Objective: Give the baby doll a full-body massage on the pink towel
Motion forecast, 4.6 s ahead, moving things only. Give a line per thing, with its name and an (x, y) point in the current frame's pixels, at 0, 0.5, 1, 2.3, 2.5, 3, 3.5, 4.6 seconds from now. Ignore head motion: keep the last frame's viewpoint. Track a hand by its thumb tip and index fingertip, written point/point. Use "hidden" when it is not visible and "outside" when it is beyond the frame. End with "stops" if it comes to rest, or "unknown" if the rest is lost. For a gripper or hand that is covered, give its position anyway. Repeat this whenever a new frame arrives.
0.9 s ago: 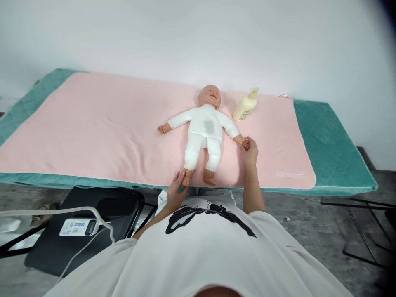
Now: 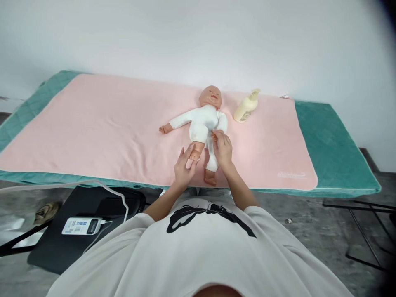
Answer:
left hand: (197, 159)/(193, 145) (198, 157)/(194, 143) (197, 173)/(191, 158) (169, 165)/(167, 157) (165, 137)/(154, 129) (169, 132)/(162, 128) (168, 132)/(163, 125) (174, 125)/(166, 118)
right hand: (216, 139)/(212, 131) (217, 139)/(213, 131) (243, 135)/(248, 127) (211, 177)/(227, 164) (207, 179)/(221, 164) (209, 181)/(218, 170) (217, 182)/(222, 176) (223, 179)/(231, 169)

